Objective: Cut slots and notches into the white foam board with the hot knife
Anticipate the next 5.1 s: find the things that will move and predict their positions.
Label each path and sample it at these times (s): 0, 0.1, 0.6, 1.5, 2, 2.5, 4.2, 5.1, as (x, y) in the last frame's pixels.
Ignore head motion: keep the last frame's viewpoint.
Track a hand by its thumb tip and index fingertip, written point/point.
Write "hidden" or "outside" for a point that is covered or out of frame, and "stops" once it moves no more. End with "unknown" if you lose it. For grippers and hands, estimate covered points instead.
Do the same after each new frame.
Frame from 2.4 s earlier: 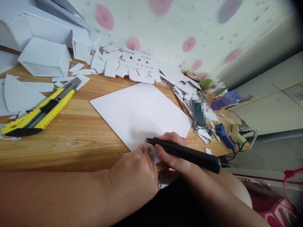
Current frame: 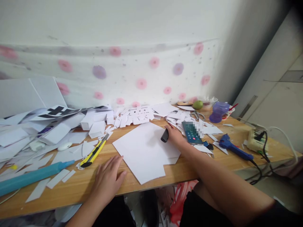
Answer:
white foam board: (146, 150) (146, 152) (140, 160) (130, 148) (124, 141) (146, 119) (148, 120) (142, 125)
black utility knife: (165, 135) (165, 134) (163, 143) (168, 143) (168, 148) hidden hidden hidden
tapered white foam strip: hidden hidden hidden hidden hidden hidden (131, 144) (124, 141)
left hand: (121, 170)/(123, 158) (120, 169)/(122, 158) (116, 168)/(116, 159) unknown
right hand: (168, 135)/(165, 129) (168, 135)/(165, 128) (166, 144)/(162, 134) (171, 140)/(163, 135) (163, 130)/(161, 130) (165, 129)/(165, 129) (164, 135)/(165, 135) (156, 137)/(155, 135)

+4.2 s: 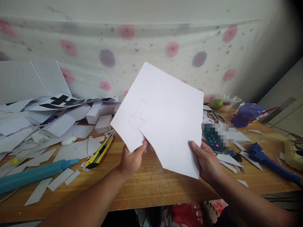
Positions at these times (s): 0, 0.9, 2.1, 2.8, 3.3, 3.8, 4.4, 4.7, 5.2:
white foam board: (163, 119) (160, 123) (160, 122) (160, 122) (160, 121) (159, 124) (164, 123) (165, 124) (163, 111)
tapered white foam strip: (146, 148) (133, 144) (140, 143) (138, 145) (137, 144) hidden hidden hidden hidden
left hand: (147, 140)/(143, 133) (135, 128)/(136, 123) (133, 129)/(136, 127) (135, 131)/(133, 137) (136, 128)/(134, 131) (136, 130)/(134, 128) (133, 133)/(131, 125) (131, 134)/(137, 130) (141, 132)/(143, 128)
right hand: (188, 141)/(186, 139) (181, 143)/(175, 139) (177, 145)/(174, 141) (179, 145)/(177, 142) (178, 145)/(177, 141) (180, 145)/(178, 142) (188, 141)/(186, 138) (195, 139)/(192, 136) (175, 146)/(171, 144)

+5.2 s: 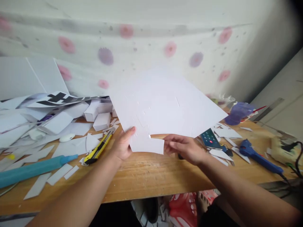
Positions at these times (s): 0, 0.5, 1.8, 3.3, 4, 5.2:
white foam board: (160, 108) (162, 113) (137, 99) (144, 107) (147, 109) (145, 106)
left hand: (139, 128)/(140, 125) (142, 131)/(145, 127) (153, 140)/(150, 127) (150, 135)/(145, 123) (150, 138)/(148, 127) (149, 139)/(149, 128)
right hand: (171, 141)/(167, 139) (157, 143)/(149, 134) (152, 135)/(158, 139) (158, 149)/(152, 137) (160, 146)/(151, 134) (163, 146)/(153, 132)

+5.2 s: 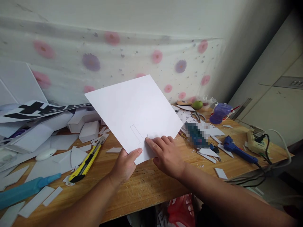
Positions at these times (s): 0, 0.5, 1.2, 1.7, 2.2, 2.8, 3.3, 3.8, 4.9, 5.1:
white foam board: (136, 113) (136, 114) (137, 116) (135, 118) (137, 116) (143, 119) (132, 111) (136, 114) (134, 112) (127, 110)
right hand: (156, 152)/(146, 139) (156, 152)/(145, 139) (156, 152)/(145, 143) (154, 150)/(145, 143) (156, 147)/(152, 140) (147, 148)/(154, 147) (146, 144)/(150, 145) (147, 147)/(151, 148) (148, 145)/(153, 145) (147, 145)/(153, 146)

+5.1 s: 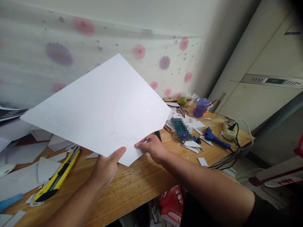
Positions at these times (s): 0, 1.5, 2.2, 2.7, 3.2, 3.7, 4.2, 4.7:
white foam board: (107, 110) (140, 195) (157, 169) (144, 155) (142, 154) (138, 155) (142, 156) (142, 156)
black utility knife: (158, 136) (169, 147) (155, 185) (144, 170) (142, 161) (164, 147) (158, 152) (152, 158)
tapered white foam strip: (93, 155) (93, 155) (93, 155) (100, 157) (85, 157) (69, 156) stops
left hand: (127, 145)/(119, 131) (112, 212)/(116, 205) (129, 184)/(131, 177) (101, 160)/(102, 159) (107, 152)/(109, 146) (128, 167)/(132, 150) (127, 166)/(133, 151) (123, 159)/(130, 155)
right hand: (131, 146)/(138, 146) (180, 158)/(163, 149) (176, 222)/(149, 203) (154, 185)/(142, 180) (153, 181)/(138, 169) (159, 153)/(157, 138) (148, 154)/(147, 149) (137, 160)/(138, 153)

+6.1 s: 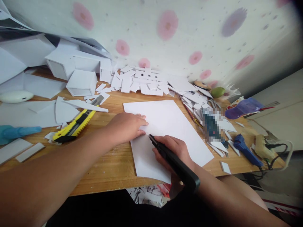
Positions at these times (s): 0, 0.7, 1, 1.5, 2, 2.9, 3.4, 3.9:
black utility knife: (174, 163) (188, 176) (187, 180) (187, 191) (196, 201) (208, 157) (175, 153) (172, 154)
left hand: (142, 131)/(147, 125) (146, 136)/(146, 125) (147, 138)/(147, 125) (145, 137)/(145, 121) (145, 137)/(145, 121) (140, 136)/(146, 123) (137, 136)/(146, 125) (138, 138)/(146, 127)
right hand: (156, 149)/(153, 140) (163, 161)/(160, 154) (163, 163)/(160, 157) (167, 172)/(162, 164) (172, 182)/(167, 171) (182, 153)/(180, 141) (153, 146)/(154, 135) (151, 145)/(151, 136)

